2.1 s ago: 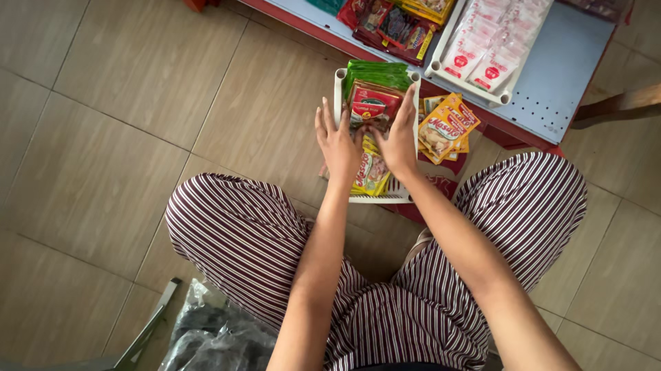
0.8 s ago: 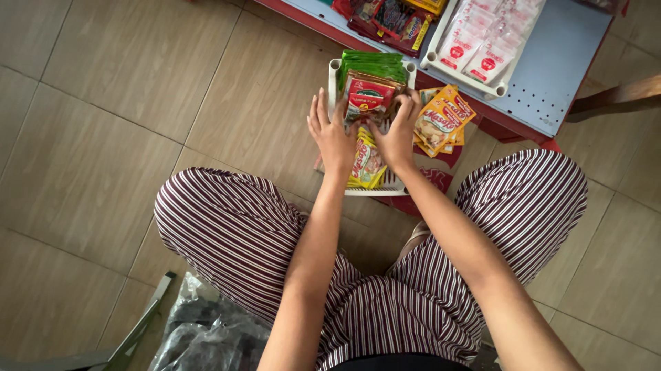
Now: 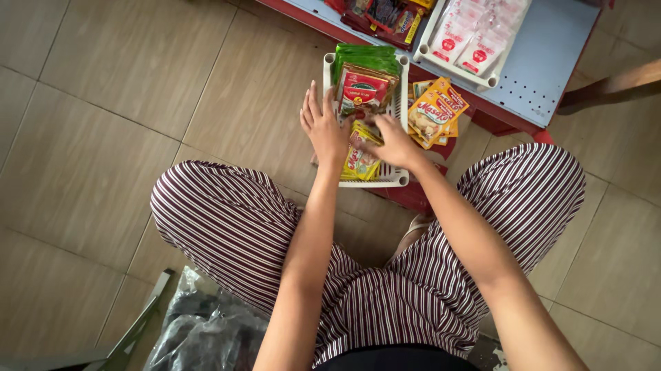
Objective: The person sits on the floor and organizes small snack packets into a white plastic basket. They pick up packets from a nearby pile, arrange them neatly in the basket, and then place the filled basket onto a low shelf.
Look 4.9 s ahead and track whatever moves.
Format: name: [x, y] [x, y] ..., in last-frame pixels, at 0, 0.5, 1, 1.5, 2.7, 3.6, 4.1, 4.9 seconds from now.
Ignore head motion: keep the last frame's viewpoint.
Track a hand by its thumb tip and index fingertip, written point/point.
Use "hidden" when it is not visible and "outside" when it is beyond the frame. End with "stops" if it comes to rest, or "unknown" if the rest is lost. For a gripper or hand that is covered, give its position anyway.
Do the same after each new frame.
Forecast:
bunch of yellow Masako packets: [362, 153] [361, 155] [371, 155] [366, 164] [368, 168] [521, 109] [496, 114] [378, 118]
orange Masako packet: hidden hidden hidden hidden [348, 115] [436, 106] [434, 99] [434, 99]
left hand: [352, 119]/[329, 88] [350, 119]/[323, 88] [345, 120]/[314, 88] [346, 113]/[333, 94] [323, 117]/[319, 111] [409, 126]/[409, 104] [425, 115]/[420, 89] [369, 116]/[372, 111]
right hand: [356, 146]/[366, 119] [364, 160]/[375, 133] [391, 157]/[396, 138] [379, 167]/[384, 142] [371, 166]/[376, 156] [521, 110]/[518, 113] [497, 113]/[493, 111] [420, 110]/[420, 116]

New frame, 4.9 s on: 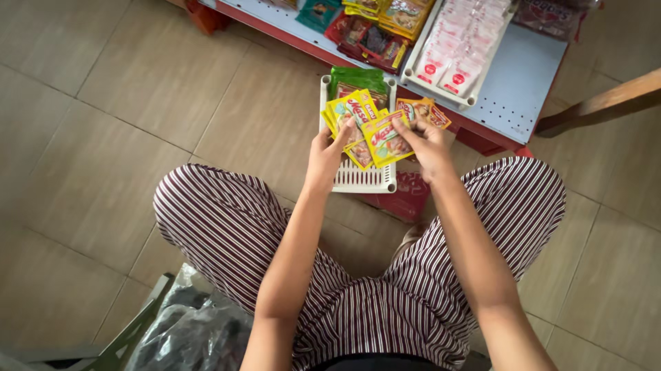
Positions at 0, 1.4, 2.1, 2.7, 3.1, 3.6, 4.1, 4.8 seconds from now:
bunch of yellow Masako packets: [352, 123] [293, 110] stops
yellow Masako packet: [388, 138] [368, 117] [355, 120] stops
left hand: [348, 124]/[353, 122] [299, 117]/[286, 106] [297, 114]/[284, 105] [299, 112]/[287, 104] stops
right hand: [397, 122]/[398, 128] [379, 121]/[380, 115] [351, 128]/[370, 110] [345, 135]/[372, 108] stops

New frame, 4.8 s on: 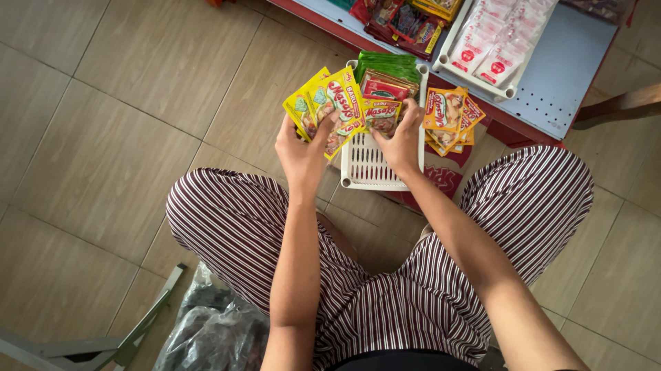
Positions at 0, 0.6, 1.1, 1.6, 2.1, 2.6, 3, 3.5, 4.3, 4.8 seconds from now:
bunch of yellow Masako packets: [326, 108] [347, 117] [362, 126] [355, 121] [310, 107] [317, 109] [319, 109] [319, 108] [318, 106] [347, 109]
yellow Masako packet: hidden hidden [385, 116] [403, 99] [383, 126] [382, 123] [383, 125] [380, 125] [378, 117] [376, 115]
yellow Masako packet: hidden hidden hidden hidden [338, 121] [345, 122] [347, 123] [347, 122] [347, 120] [379, 127]
left hand: [333, 113]/[320, 103] [352, 122]/[341, 112] [365, 128]/[369, 120] [354, 127]/[347, 114] [309, 114]/[296, 106] [315, 117]/[304, 108] [318, 117]/[306, 108] [318, 117]/[306, 107] [317, 114]/[308, 107] [354, 122]/[341, 109]
right hand: [372, 129]/[405, 98] [395, 118]/[388, 114] [397, 125]/[400, 112] [424, 111]/[423, 108] [398, 126]/[398, 120] [377, 130]/[401, 109] [383, 132]/[401, 110] [373, 137]/[394, 112] [373, 136]/[405, 99] [388, 135]/[388, 123]

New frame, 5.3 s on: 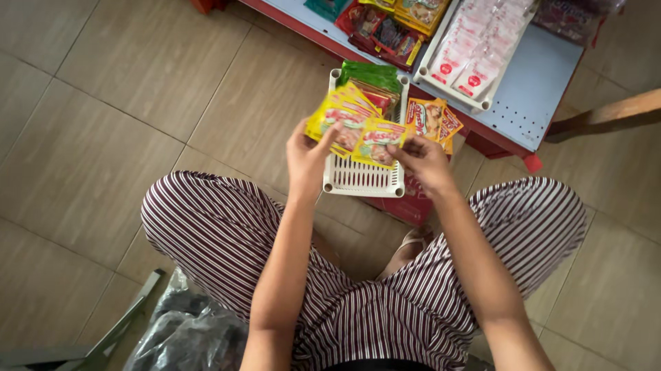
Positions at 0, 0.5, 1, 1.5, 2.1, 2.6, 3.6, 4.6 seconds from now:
bunch of yellow Masako packets: [340, 120] [295, 102] [295, 101] [299, 103] [301, 105] [302, 107] [317, 113] [317, 111]
yellow Masako packet: [380, 143] [391, 128] [364, 131] [363, 127] [361, 129] [358, 131] hidden hidden
yellow Masako packet: hidden hidden hidden hidden hidden hidden [385, 125] [362, 133]
left hand: [339, 125]/[333, 119] [291, 112]/[279, 110] [290, 110]/[279, 105] [293, 113]/[283, 108] [295, 114]/[285, 109] [296, 118]/[286, 111] [305, 124]/[304, 117] [306, 119]/[306, 113]
right hand: [391, 148]/[395, 147] [399, 137]/[402, 131] [364, 139]/[379, 130] [364, 133]/[383, 128] [363, 136]/[390, 122] [371, 129]/[397, 118] [395, 133]/[400, 129] [358, 144]/[382, 130]

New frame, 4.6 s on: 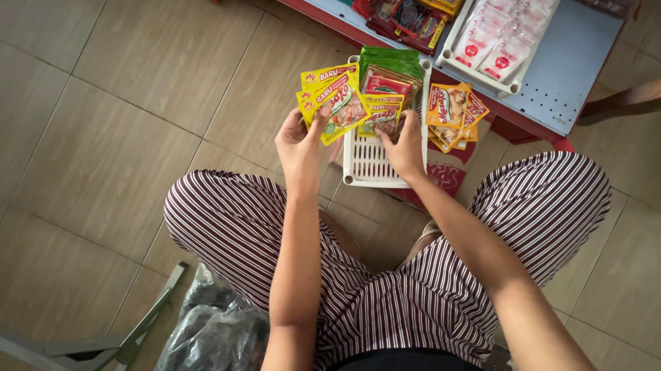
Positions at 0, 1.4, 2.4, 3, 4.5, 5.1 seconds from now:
bunch of yellow Masako packets: [334, 101] [369, 109] [327, 94] [329, 98] [361, 112] [337, 98]
yellow Masako packet: [380, 118] hidden [382, 105] [382, 105] hidden hidden
yellow Masako packet: hidden [389, 129] [372, 121] [377, 119] [386, 127] [386, 127]
left hand: [324, 110]/[322, 104] [367, 120]/[369, 123] [315, 104]/[319, 109] [315, 107]/[320, 109] [349, 111]/[355, 106] [324, 110]/[328, 114]
right hand: [377, 131]/[401, 114] [405, 127]/[403, 122] [378, 134]/[390, 127] [381, 131]/[408, 111] [405, 117]/[414, 97] [411, 122]/[415, 112]

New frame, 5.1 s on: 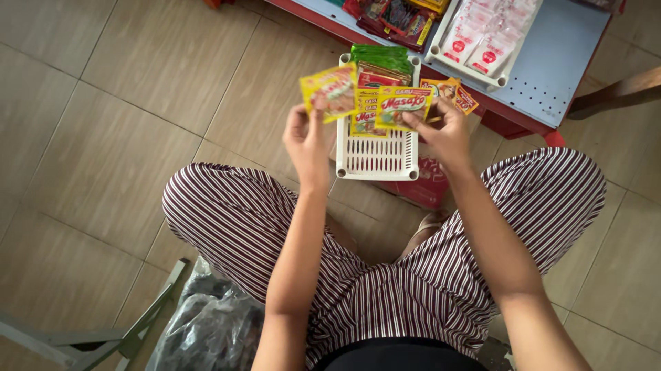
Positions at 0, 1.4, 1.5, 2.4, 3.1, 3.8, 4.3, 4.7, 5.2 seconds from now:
bunch of yellow Masako packets: [330, 92] [337, 96] [365, 106] [369, 125] [365, 117] [373, 121] [375, 124] stops
yellow Masako packet: [403, 108] [369, 130] [369, 130] hidden hidden hidden hidden hidden hidden
pile of orange Masako packets: [458, 100] [458, 100] [458, 100] [458, 100] [458, 100] [458, 100] [458, 100] [458, 100] [441, 112]
left hand: [317, 104]/[321, 107] [321, 107]/[327, 116] [346, 113]/[351, 118] [363, 146]/[342, 110] [360, 147]/[345, 105] [365, 145]/[348, 102] [370, 143]/[345, 104] [369, 136]/[344, 102] [368, 124]/[360, 105]
right hand: [404, 115]/[407, 105] [387, 119]/[388, 109] [387, 123]/[387, 110] [376, 135]/[393, 124] [363, 120]/[376, 84] [375, 137]/[403, 101] [377, 139]/[408, 100] [385, 135]/[423, 92] [433, 115]/[461, 95]

